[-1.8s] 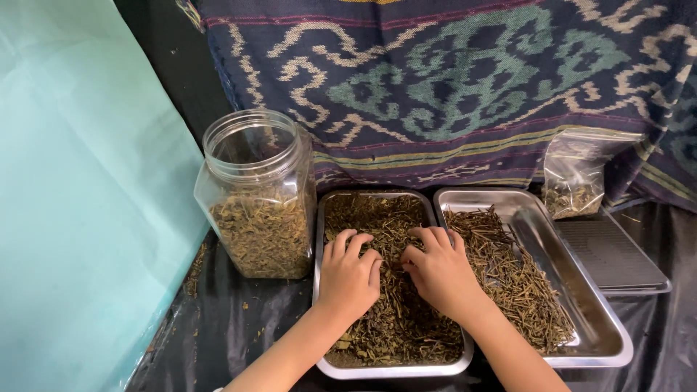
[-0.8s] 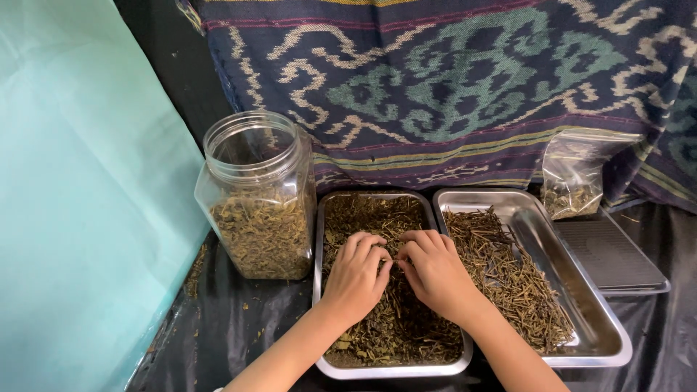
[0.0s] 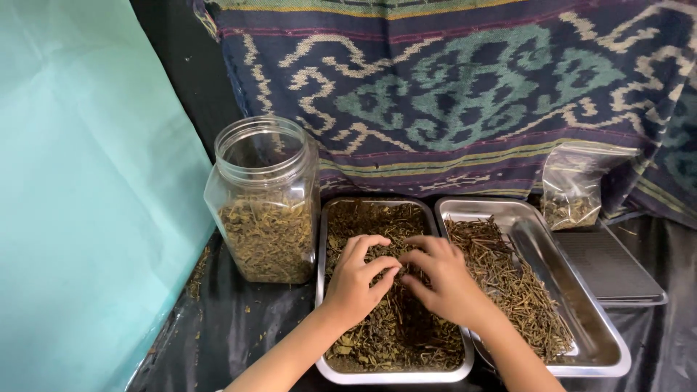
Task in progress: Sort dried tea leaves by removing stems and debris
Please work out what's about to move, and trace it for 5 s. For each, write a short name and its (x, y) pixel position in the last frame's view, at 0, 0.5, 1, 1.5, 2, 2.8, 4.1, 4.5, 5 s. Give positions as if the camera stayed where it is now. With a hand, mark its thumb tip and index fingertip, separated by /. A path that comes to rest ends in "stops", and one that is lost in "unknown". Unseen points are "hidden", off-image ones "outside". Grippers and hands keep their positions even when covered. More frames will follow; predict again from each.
left hand: (397, 268)/(397, 262) (376, 268)/(378, 257) (381, 277)/(379, 272) (384, 275)/(385, 269) (391, 273)/(387, 269) (392, 266)/(392, 270) (372, 284)/(373, 274) (371, 285)/(372, 276) (385, 270)/(383, 268)
right hand: (404, 279)/(398, 263) (450, 252)/(463, 257) (402, 286)/(389, 258) (401, 282)/(390, 259) (408, 270)/(408, 264) (404, 272)/(402, 271) (437, 264)/(442, 261) (425, 264)/(431, 259) (403, 273)/(402, 257)

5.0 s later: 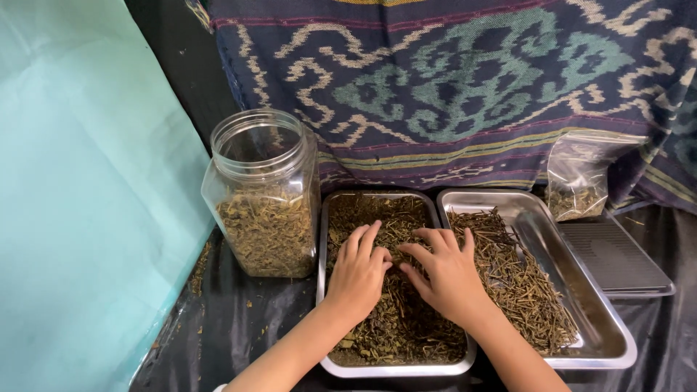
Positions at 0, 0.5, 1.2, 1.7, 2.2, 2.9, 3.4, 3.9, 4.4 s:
left hand: (386, 262)/(384, 260) (396, 265)/(394, 259) (394, 263)/(397, 256) (393, 262)/(394, 256) (394, 263)/(392, 256) (376, 282)/(368, 259) (388, 260)/(389, 256) stops
right hand: (404, 266)/(403, 249) (407, 271)/(408, 260) (403, 268)/(405, 263) (407, 264)/(409, 260) (406, 266)/(410, 261) (467, 254)/(485, 238) (403, 270)/(399, 255) (405, 264)/(404, 256) (407, 261)/(409, 253)

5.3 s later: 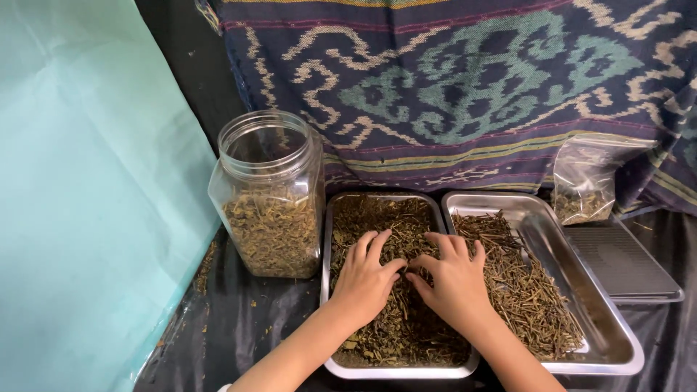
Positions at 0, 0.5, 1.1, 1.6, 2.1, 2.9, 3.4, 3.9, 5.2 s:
thin dried tea stem: (405, 272) (404, 271) (414, 261) hidden hidden hidden hidden hidden hidden
left hand: (396, 276)/(402, 264) (389, 277)/(393, 266) (392, 260)/(392, 255) (386, 264)/(382, 254) (395, 266)/(394, 261) (391, 272)/(393, 264) (389, 270)/(389, 271) (393, 265)/(392, 267) (398, 278)/(399, 273)
right hand: (410, 278)/(416, 267) (410, 279)/(410, 269) (416, 263)/(420, 261) (493, 260)/(497, 252) (412, 274)/(406, 257) (452, 262)/(446, 242) (429, 271)/(426, 264) (423, 268)/(424, 266) (424, 279)/(423, 275)

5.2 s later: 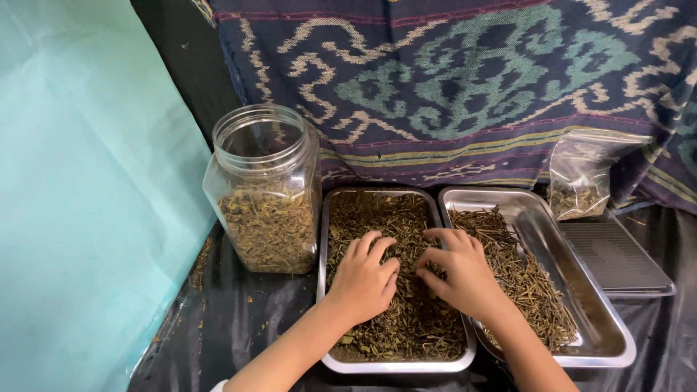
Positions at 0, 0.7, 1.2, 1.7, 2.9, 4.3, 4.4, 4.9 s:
left hand: (395, 273)/(395, 268) (389, 281)/(398, 273) (391, 295)/(392, 287) (394, 295)/(392, 288) (390, 297)/(390, 291) (406, 280)/(402, 271) (405, 276)/(400, 266) (389, 265)/(390, 264)
right hand: (421, 274)/(420, 270) (430, 267)/(427, 258) (416, 278)/(419, 272) (423, 261)/(426, 262) (469, 271)/(482, 237) (417, 276)/(411, 265) (410, 275)/(409, 271) (493, 247)/(493, 247)

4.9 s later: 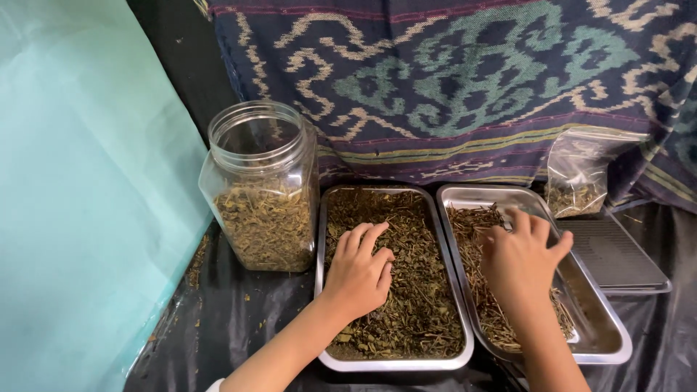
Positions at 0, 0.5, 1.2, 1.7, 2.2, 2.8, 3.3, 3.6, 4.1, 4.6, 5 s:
left hand: (387, 263)/(388, 262) (392, 279)/(386, 266) (391, 259)/(387, 254) (393, 255)/(386, 254) (376, 252)/(371, 237) (380, 255)/(368, 241) (384, 259)/(368, 228) (383, 261)/(371, 237) (384, 259)/(374, 246) (373, 256)/(369, 249) (372, 257)/(371, 251)
right hand: (491, 244)/(491, 244) (416, 297)/(425, 291) (485, 261)/(489, 270) (404, 257)/(403, 254) (482, 261)/(489, 252) (392, 239)/(394, 237) (404, 228)/(404, 233) (453, 246)/(453, 245) (394, 233)/(392, 227) (380, 233)/(388, 226) (399, 235)/(408, 240)

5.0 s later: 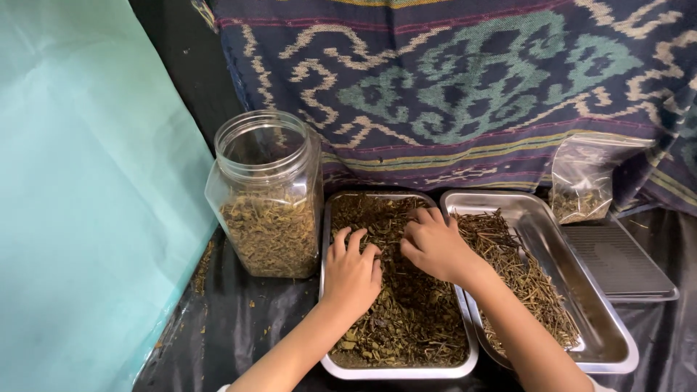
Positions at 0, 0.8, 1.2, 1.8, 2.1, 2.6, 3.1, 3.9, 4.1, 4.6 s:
left hand: (375, 263)/(375, 258) (373, 252)/(375, 251) (370, 251)/(372, 251) (372, 256)/(379, 255) (380, 258)/(382, 259) (388, 256)/(386, 250) (382, 261)/(381, 241) (381, 259)/(380, 257) (381, 260)/(381, 256) (384, 262)/(383, 263)
right hand: (403, 242)/(412, 246) (395, 254)/(397, 254) (393, 255)/(398, 257) (409, 256)/(411, 250) (408, 258)/(410, 253) (395, 256)/(397, 250) (486, 258)/(497, 258) (419, 251)/(417, 247) (430, 249)/(427, 246) (425, 257)/(425, 256)

